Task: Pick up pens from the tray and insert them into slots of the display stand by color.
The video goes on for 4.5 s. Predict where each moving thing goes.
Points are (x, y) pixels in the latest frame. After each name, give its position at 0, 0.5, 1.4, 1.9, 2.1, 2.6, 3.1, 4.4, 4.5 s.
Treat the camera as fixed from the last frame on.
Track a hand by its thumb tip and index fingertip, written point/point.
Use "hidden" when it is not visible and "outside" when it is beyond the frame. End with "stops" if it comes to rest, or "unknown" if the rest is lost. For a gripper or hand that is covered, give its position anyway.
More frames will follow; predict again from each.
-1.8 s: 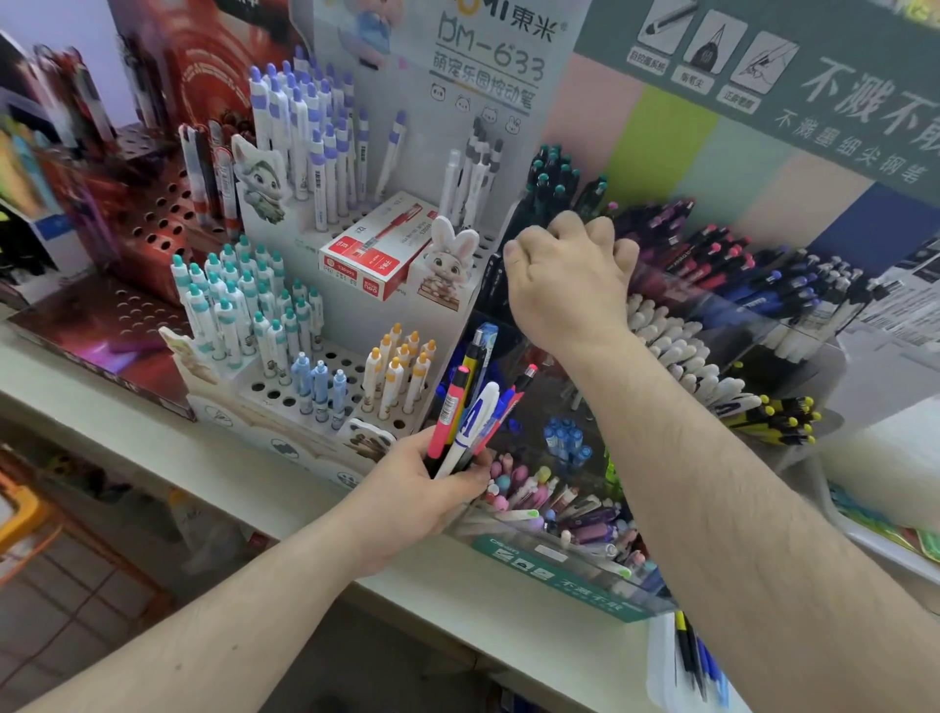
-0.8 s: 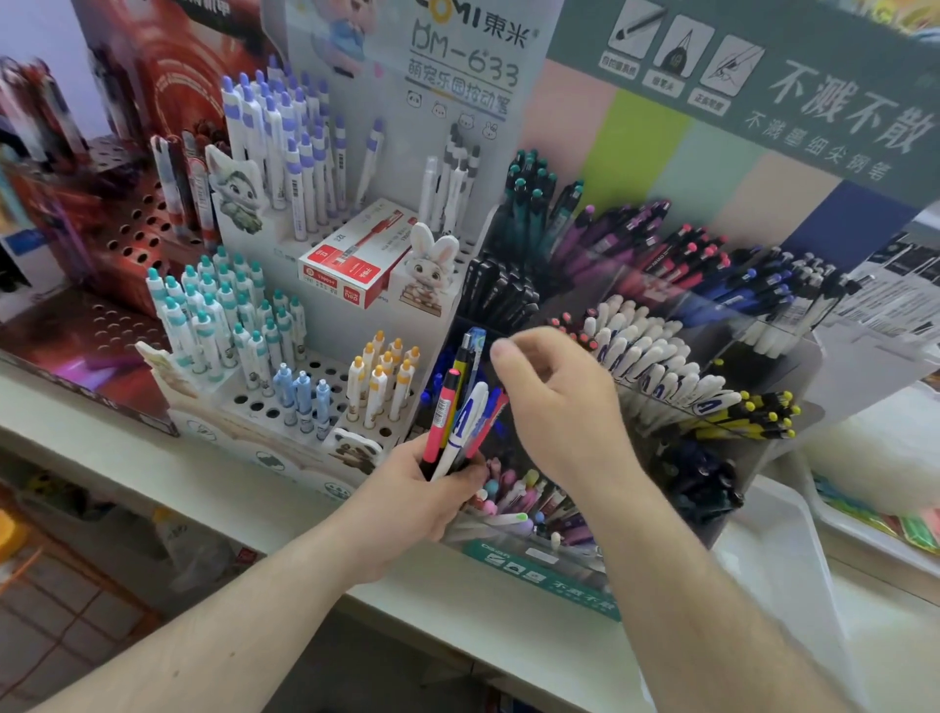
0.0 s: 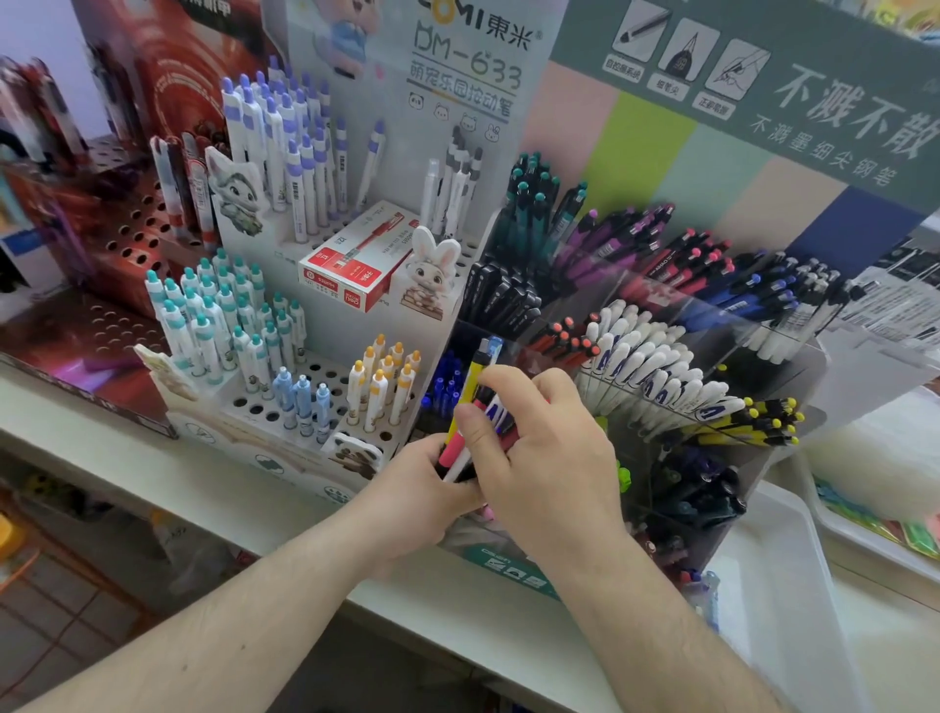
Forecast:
pink and black pens: (457, 441) (506, 447) (738, 317) (718, 243) hidden hidden hidden hidden hidden
white pen with blue clip: (464, 459) (482, 418) (518, 337) (509, 365) (504, 370) (508, 393) (510, 428) (836, 373) (823, 367)
light blue pen: (493, 350) (504, 342) (520, 270) (515, 293) (511, 299) (520, 323) (534, 345) (574, 390) (576, 391)
blue ballpoint pen: (493, 420) (497, 419) (539, 342) (529, 369) (525, 373) (528, 397) (526, 436) (545, 449) (547, 450)
yellow mechanical pencil: (470, 388) (479, 399) (499, 311) (492, 333) (487, 340) (494, 361) (504, 384) (531, 414) (532, 417)
left hand: (493, 476)/(497, 472) (518, 479)/(509, 465) (565, 379)/(553, 397) (547, 406)/(539, 422) (541, 413)/(531, 428) (542, 437)/(531, 452) (545, 464)/(539, 472) (569, 487)/(577, 491) (568, 489)/(577, 494)
right hand: (462, 398)/(477, 383) (527, 383)/(514, 401) (783, 281)/(802, 293) (749, 212)/(754, 212) (692, 205)/(702, 217) (634, 229)/(681, 198) (513, 360)/(544, 396) (913, 389)/outside (886, 374)/(935, 373)

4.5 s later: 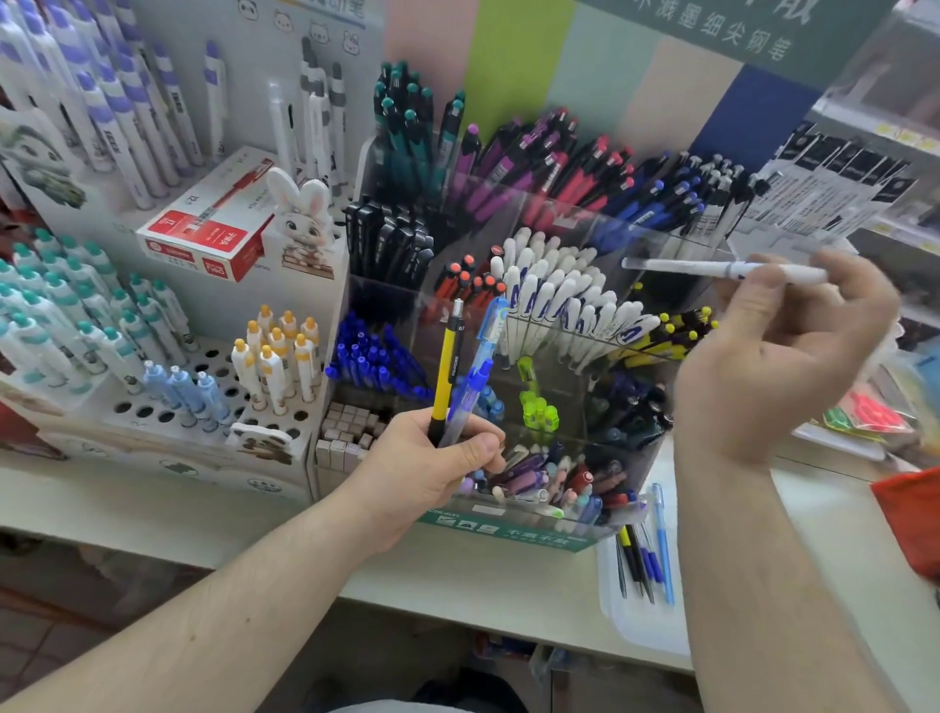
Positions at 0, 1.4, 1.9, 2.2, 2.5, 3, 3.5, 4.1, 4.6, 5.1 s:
light blue pen: (489, 335) (522, 386) (580, 337) (524, 369) hidden hidden hidden hidden hidden hidden
blue ballpoint pen: (467, 403) (384, 384) (410, 406) (416, 414) (413, 417) (418, 419) (442, 404) (488, 389) (451, 330) hidden
yellow mechanical pencil: (446, 370) (353, 373) (385, 382) (392, 386) (392, 388) (395, 394) (388, 389) (336, 378) (369, 390) (377, 389)
left hand: (494, 438)/(502, 442) (429, 418)/(458, 412) (444, 443)/(457, 446) (445, 452)/(454, 454) (438, 454)/(448, 456) (440, 460)/(449, 460) (428, 449)/(449, 455) (393, 437)/(419, 413) (396, 455)/(421, 430) (400, 454)/(426, 431)
right hand: (785, 267)/(830, 259) (587, 336)/(586, 314) (632, 299)/(666, 283) (539, 347)/(547, 330) (511, 361)/(506, 351) (486, 364)/(472, 363) (430, 409)/(444, 360) (526, 358)/(560, 340) (452, 336)/(455, 304) (427, 377)/(420, 366)

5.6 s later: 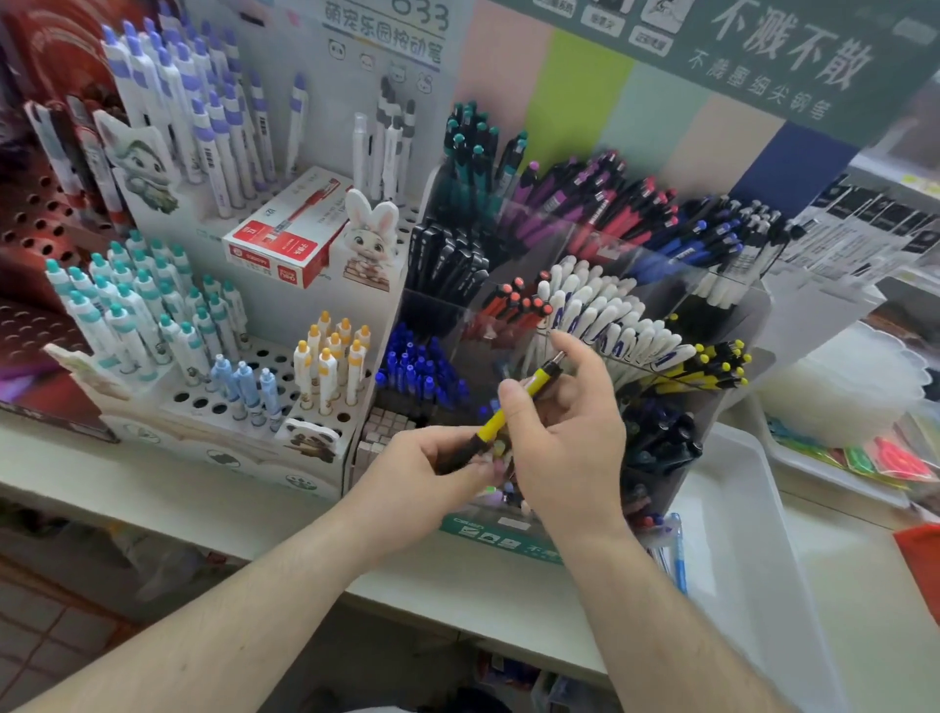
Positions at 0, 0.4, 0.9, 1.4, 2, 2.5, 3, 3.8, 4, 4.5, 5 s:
yellow mechanical pencil: (510, 407) (603, 423) (799, 351) (714, 345) hidden hidden hidden hidden hidden hidden hidden
black gel pen: hidden hidden (676, 589) (676, 589) (676, 589) hidden hidden (710, 483) (592, 451) (518, 433) (488, 428)
slim black pen: hidden hidden (657, 593) (657, 593) (657, 593) hidden hidden (685, 492) (574, 455) (494, 425) (453, 417)
yellow and black pen: (655, 577) (655, 577) (655, 577) (655, 577) (655, 577) hidden hidden (726, 486) (606, 457) (532, 437) (503, 430)
pair of blue ballpoint pens: hidden hidden (691, 591) (691, 591) (691, 591) hidden hidden (751, 477) (627, 450) (552, 422) (523, 409)
light blue pen: (677, 553) (677, 553) (677, 553) (677, 553) (677, 553) (677, 553) (673, 575) (666, 611) (586, 483) (508, 425) (467, 418)
left hand: (493, 463)/(515, 445) (565, 493)/(580, 445) (579, 502)/(595, 453) (557, 508)/(582, 470) (558, 514)/(581, 478) (557, 519)/(580, 493) (580, 535)/(605, 509) (615, 610)/(617, 565) (579, 596)/(617, 549) (495, 557)/(534, 520) (495, 502)/(494, 502)
right hand: (508, 382)/(547, 331) (626, 375)/(663, 346) (834, 327)/(932, 325) (746, 321)/(754, 307) (743, 391)/(783, 359) (628, 531)/(681, 548) (643, 569)/(654, 571) (657, 525)/(665, 510) (560, 498)/(561, 474) (471, 476)/(477, 443) (437, 472)/(448, 447)

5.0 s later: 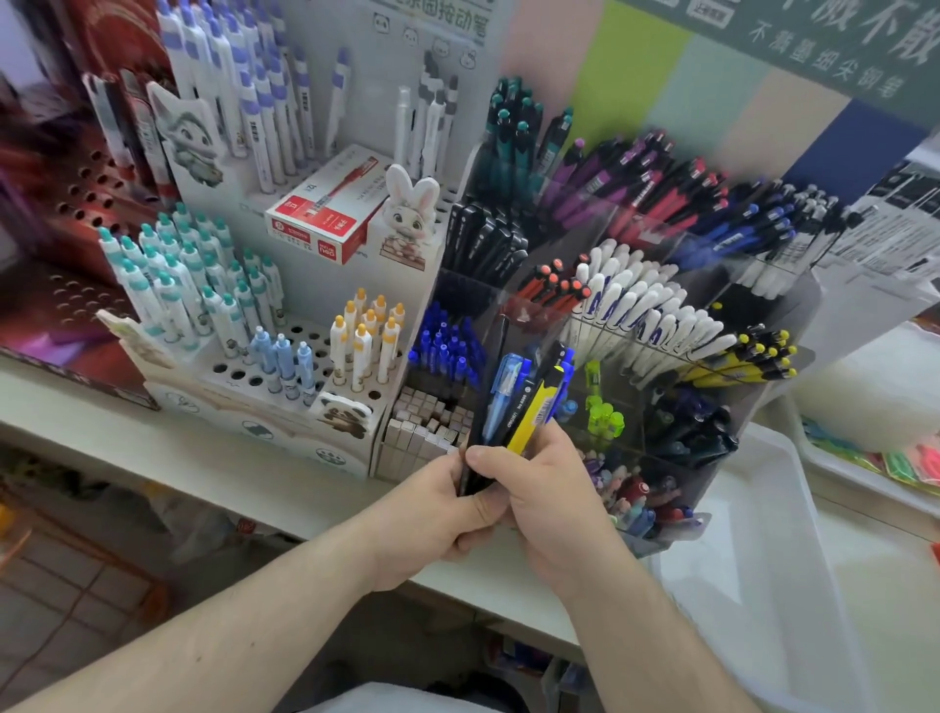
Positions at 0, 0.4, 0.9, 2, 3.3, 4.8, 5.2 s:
black gel pen: (520, 409) (488, 402) (482, 399) (537, 336) hidden hidden hidden
slim black pen: (485, 397) (442, 379) (444, 376) (401, 348) (370, 360) (418, 401) (421, 397)
yellow and black pen: (535, 412) (501, 404) (502, 412) (491, 389) (464, 391) hidden hidden
pair of blue ballpoint pens: (557, 391) (522, 394) (516, 417) (516, 399) (490, 405) hidden hidden
light blue pen: (501, 397) (466, 387) (466, 386) (446, 364) (420, 376) hidden hidden
left hand: (525, 482)/(524, 482) (499, 461)/(496, 463) (479, 466)/(485, 458) (458, 430)/(467, 442) (432, 437)/(444, 443) (453, 444)/(465, 446) (459, 439)/(463, 444)
right hand: (467, 450)/(479, 426) (541, 357)/(514, 357) (517, 323)/(500, 343) (603, 273)/(583, 272) (463, 222)/(488, 162) (360, 327)/(415, 356) (371, 345)/(419, 354)

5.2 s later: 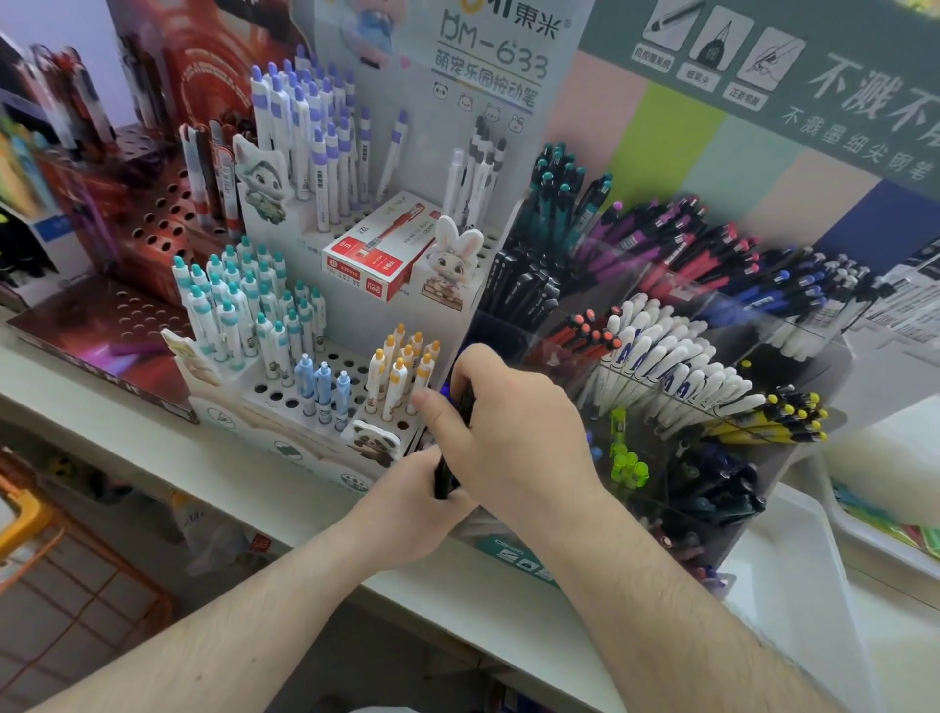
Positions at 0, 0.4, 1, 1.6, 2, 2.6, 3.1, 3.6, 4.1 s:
slim black pen: (452, 434) (505, 379) (618, 260) hidden hidden hidden hidden hidden hidden
yellow and black pen: hidden (498, 445) (494, 419) (485, 408) (480, 400) (501, 411) (498, 463) (515, 442) (417, 377)
pair of blue ballpoint pens: hidden (509, 468) (519, 432) (510, 422) (506, 412) (519, 429) (530, 421) (601, 424) (615, 409)
light blue pen: hidden (457, 445) (448, 412) (438, 404) (429, 397) (449, 403) (481, 434) (494, 419) (401, 368)
left hand: (485, 477)/(488, 482) (478, 474)/(488, 474) (465, 459)/(476, 461) (457, 451)/(470, 453) (455, 448)/(464, 449) (476, 458)/(484, 455) (493, 491)/(504, 493) (476, 479)/(499, 472) (423, 417)/(414, 461)
right hand: (412, 382)/(456, 393) (514, 311)/(520, 304) (677, 203)/(699, 219) (497, 255)/(527, 217) (536, 231)/(524, 214) (541, 345)/(560, 330) (483, 399)/(499, 383) (590, 380)/(610, 385) (651, 352)/(650, 376)

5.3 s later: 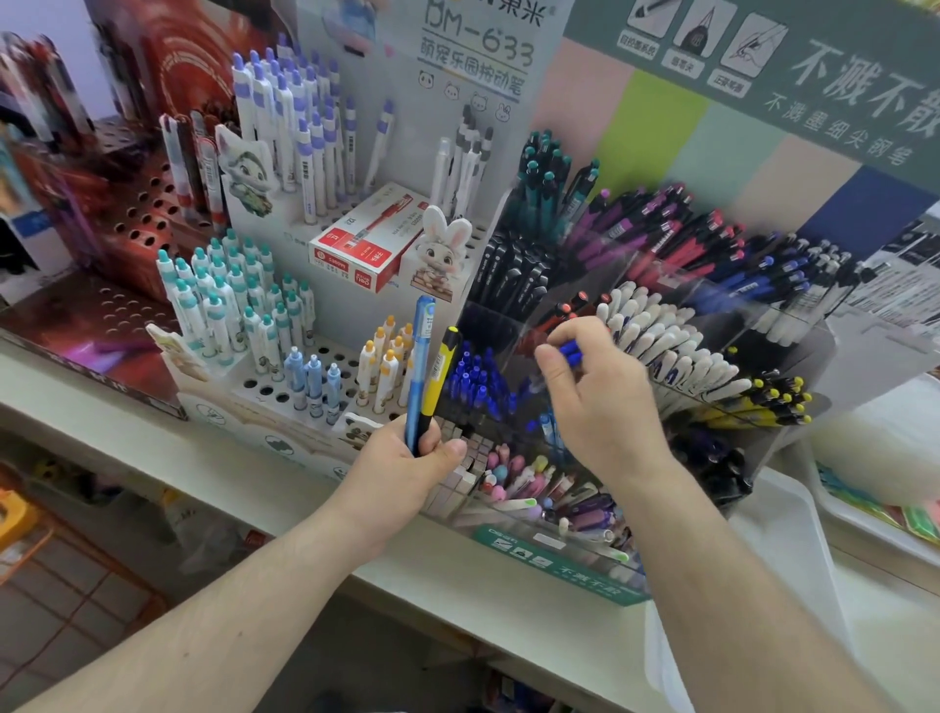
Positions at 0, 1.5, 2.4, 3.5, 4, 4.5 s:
yellow and black pen: (436, 379) (436, 392) (446, 397) (505, 396) (517, 407) (583, 425)
light blue pen: (419, 370) (420, 380) (428, 389) (660, 390) (579, 409) hidden
left hand: (460, 441)/(439, 450) (453, 458)/(417, 465) (459, 464)/(421, 471) (517, 466)/(492, 461) (519, 475)/(494, 475) (554, 485)/(540, 487)
right hand: (541, 346)/(547, 354) (509, 419)/(519, 359) (500, 387)/(508, 383) (685, 382)/(699, 358) (609, 413)/(587, 400) (626, 392)/(636, 373)

